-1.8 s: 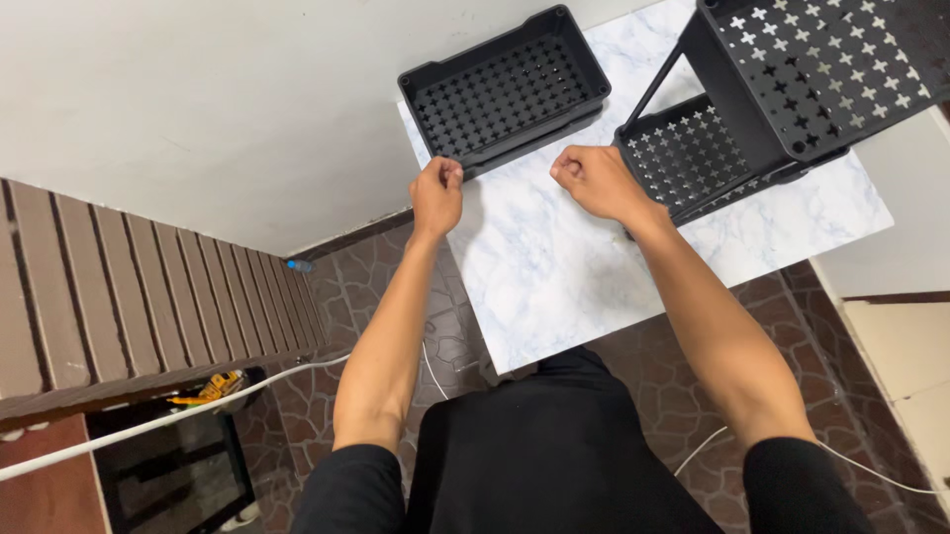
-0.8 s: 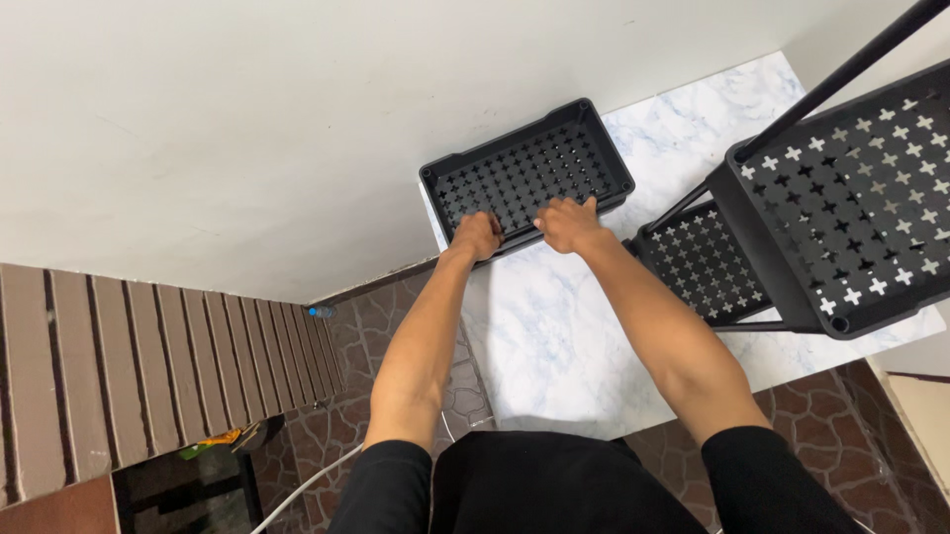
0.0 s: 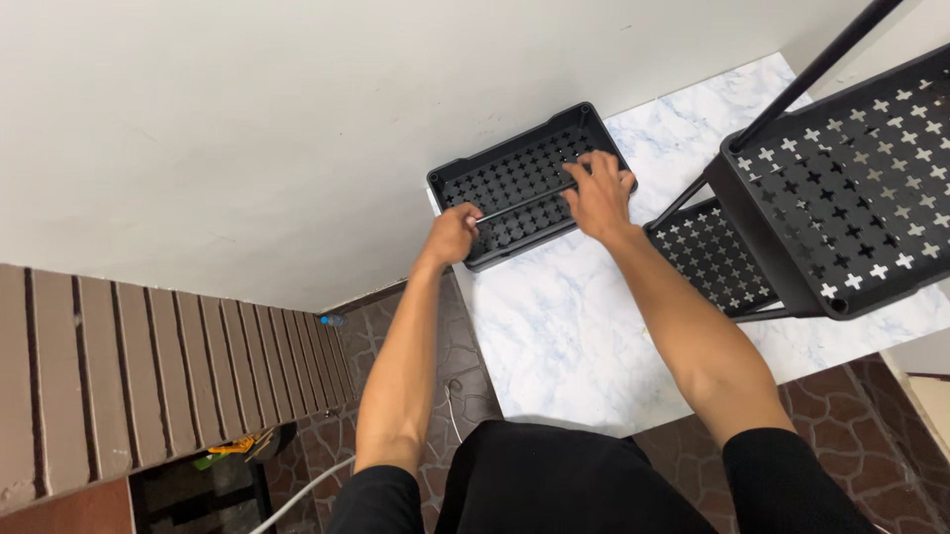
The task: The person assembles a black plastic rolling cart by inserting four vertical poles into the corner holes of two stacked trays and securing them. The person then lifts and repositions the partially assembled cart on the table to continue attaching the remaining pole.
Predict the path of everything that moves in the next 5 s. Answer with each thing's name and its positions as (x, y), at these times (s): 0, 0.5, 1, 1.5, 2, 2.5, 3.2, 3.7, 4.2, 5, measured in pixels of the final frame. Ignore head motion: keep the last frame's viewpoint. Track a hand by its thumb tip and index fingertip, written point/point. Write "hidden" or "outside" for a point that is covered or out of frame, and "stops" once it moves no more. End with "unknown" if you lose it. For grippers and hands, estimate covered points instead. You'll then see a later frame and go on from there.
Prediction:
black metal pole: (522, 203) (507, 234) (513, 274) (578, 303) (654, 345) (747, 343) (836, 286) (849, 224) (880, 211) (892, 225)
black plastic rolling cart: (824, 215) (824, 215) (824, 215) (824, 215) (824, 215) (824, 215) (824, 215) (858, 188) (862, 189) (863, 179)
left hand: (470, 219)/(476, 219) (451, 240)/(462, 242) (454, 267)/(460, 266) (544, 294)/(544, 271) (649, 358)/(642, 339) (642, 359)/(646, 350) (836, 351)/(845, 340) (861, 267)/(866, 251) (870, 264)/(886, 239) (910, 235)/(916, 204)
right hand: (564, 196)/(565, 172) (535, 246)/(529, 228) (543, 300)/(544, 283) (611, 338)/(608, 326) (675, 367)/(670, 348) (839, 352)/(835, 330) (932, 302)/(900, 282) (799, 305)/(796, 267) (805, 287)/(792, 263) (795, 288)/(795, 262)

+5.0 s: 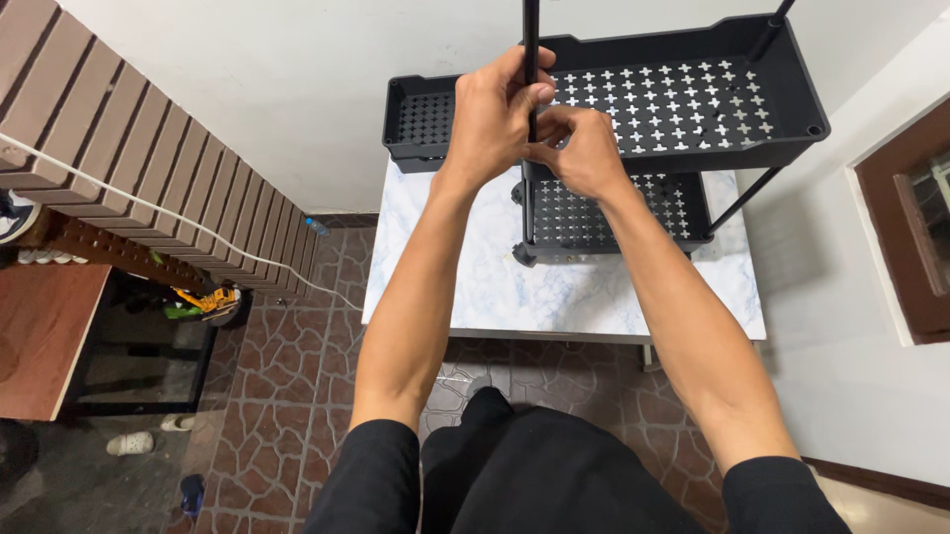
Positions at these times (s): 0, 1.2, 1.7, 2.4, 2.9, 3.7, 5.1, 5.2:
black metal pole: (531, 67) (527, 33) (526, 24) (526, 37) (522, 44) (520, 45) outside outside
black plastic rolling cart: (653, 133) (649, 137) (644, 131) (649, 129) (656, 131) (660, 140) (684, 156) (690, 153)
left hand: (546, 82)/(548, 55) outside/(533, 35) outside/(529, 19) (585, 4)/(521, 29) (584, 26)/(521, 47) (585, 19)/(540, 46) outside outside
right hand: (524, 156)/(533, 138) (516, 182)/(534, 163) (510, 180)/(535, 154) (510, 165)/(539, 154) (514, 173)/(540, 170) (520, 181)/(528, 163) (519, 110)/(553, 111) (522, 105)/(555, 107)

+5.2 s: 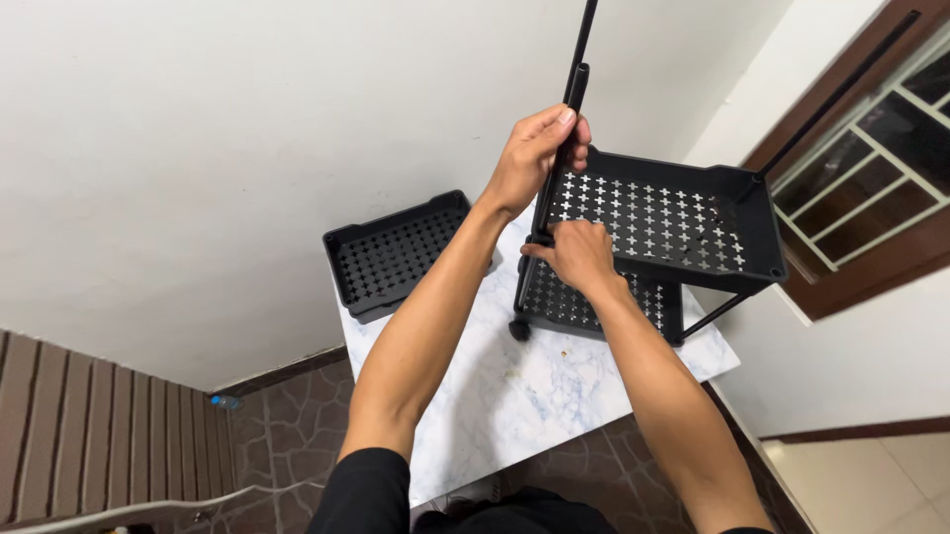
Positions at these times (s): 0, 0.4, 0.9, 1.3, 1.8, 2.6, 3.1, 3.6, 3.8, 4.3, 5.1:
black metal pole: (563, 153) (558, 165) (579, 170) (580, 175) (570, 174) (571, 171) (615, 189) (686, 188) (717, 199) (712, 184) (703, 213)
black plastic rolling cart: (646, 240) (635, 257) (648, 275) (645, 278) (648, 274) (631, 224) (652, 218) (668, 216) (655, 228) (634, 220) (610, 222)
left hand: (566, 114)/(578, 147) (584, 121)/(548, 161) (617, 141)/(583, 169) (618, 140)/(595, 167) (616, 151)/(574, 162) (627, 140)/(588, 163) (619, 136)/(607, 166) (603, 250)/(581, 232) (614, 257)/(588, 243) (618, 258)/(591, 246) (605, 263)/(585, 243)
right hand: (522, 254)/(546, 245) (518, 258)/(547, 254) (530, 257)/(558, 255) (531, 256)/(560, 259) (530, 259)/(557, 256) (533, 271)/(557, 267) (567, 283)/(580, 269) (673, 238)/(642, 210) (762, 146)/(708, 171) (731, 90)/(727, 155) (711, 145)/(720, 187)

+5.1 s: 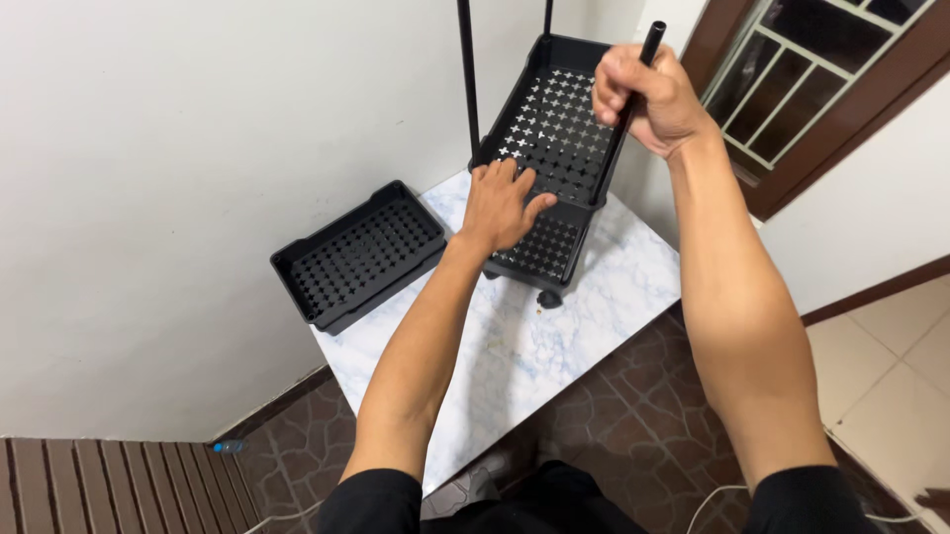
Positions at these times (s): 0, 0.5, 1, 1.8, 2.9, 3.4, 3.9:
black metal pole: (626, 114) (629, 95) (624, 89) (610, 91) (626, 96) (622, 97) (625, 108)
black plastic rolling cart: (549, 151) (552, 139) (551, 140) (563, 142) (564, 134) stops
left hand: (554, 192)/(531, 179) (554, 189)/(529, 175) (552, 188)/(524, 177) (545, 126)/(542, 119) (706, 4)/(678, 23) (716, 9)/(655, 37) (722, 35)/(650, 53)
right hand: (614, 44)/(635, 84) (613, 31)/(613, 88) (597, 60)/(612, 106) (627, 122)/(634, 130) (615, 133)/(597, 138) (616, 127)/(591, 147) (617, 133)/(597, 137)

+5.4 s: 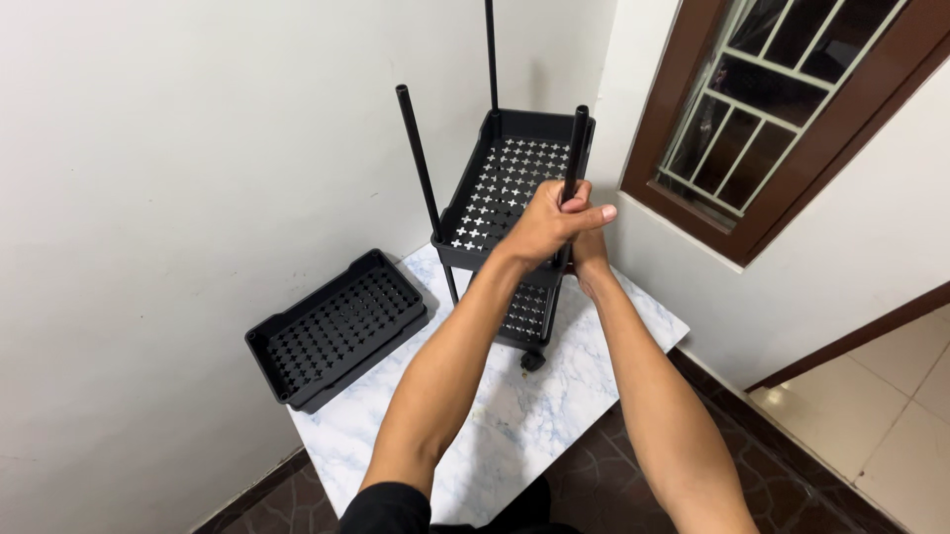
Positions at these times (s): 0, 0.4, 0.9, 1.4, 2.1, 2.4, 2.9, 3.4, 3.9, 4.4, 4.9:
black metal pole: (572, 181) (573, 188) (572, 181) (562, 176) (575, 173) (578, 172) (577, 170) (583, 177) (577, 184) (591, 191) (597, 192)
black plastic rolling cart: (515, 211) (511, 211) (507, 218) (504, 210) (496, 206) (496, 205) (494, 205) (500, 209) (507, 205) stops
left hand: (614, 211)/(565, 215) (614, 211)/(573, 229) (582, 234)/(566, 227) (518, 229)/(497, 252) (515, 223)/(500, 244) (515, 223)/(499, 244) (515, 222)/(498, 242) (516, 227)/(500, 245) (519, 230)/(501, 244) (525, 238)/(506, 252) (526, 236)/(507, 252)
right hand: (568, 209)/(559, 213) (575, 216)/(565, 221) (578, 208)/(576, 221) (530, 143)/(551, 182) (540, 154)/(562, 187) (541, 148)/(561, 194) (537, 160)/(545, 176) (556, 151)/(557, 206) (532, 190)/(562, 223) (546, 190)/(562, 224) (571, 135)/(582, 191)

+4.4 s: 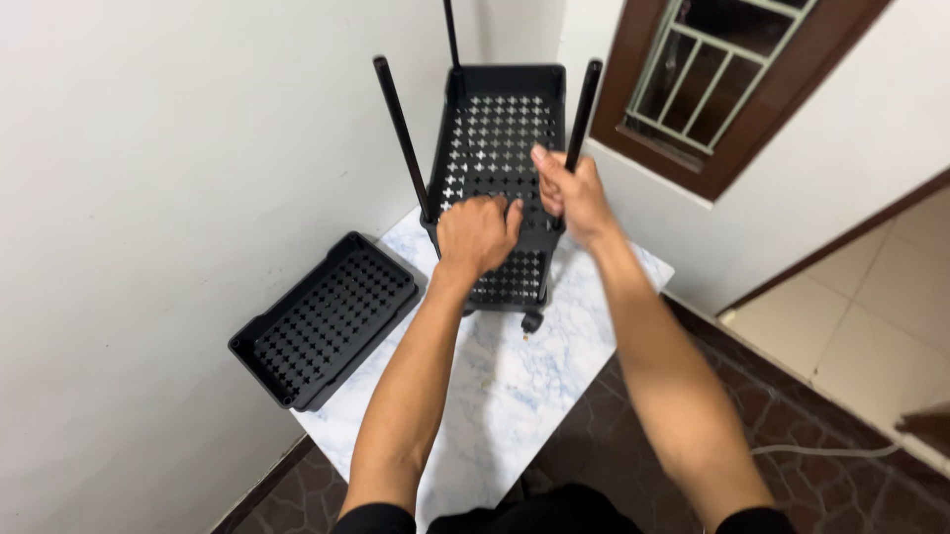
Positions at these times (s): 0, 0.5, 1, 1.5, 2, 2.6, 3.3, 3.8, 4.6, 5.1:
left hand: (520, 206)/(501, 222) (522, 203)/(501, 222) (522, 202)/(502, 220) (522, 199)/(503, 221) (522, 201)/(500, 220) (522, 202)/(500, 222) (521, 204)/(498, 221) (521, 200)/(500, 221) (519, 203)/(498, 218) (579, 94)/(571, 69)
right hand: (539, 152)/(559, 185) (564, 88)/(581, 149) (557, 92)/(569, 140) (590, 42)/(574, 115) (554, 103)/(576, 157) (539, 153)/(563, 188) (532, 174)/(554, 208) (536, 155)/(550, 187) (565, 71)/(567, 124) (544, 172)/(551, 174)

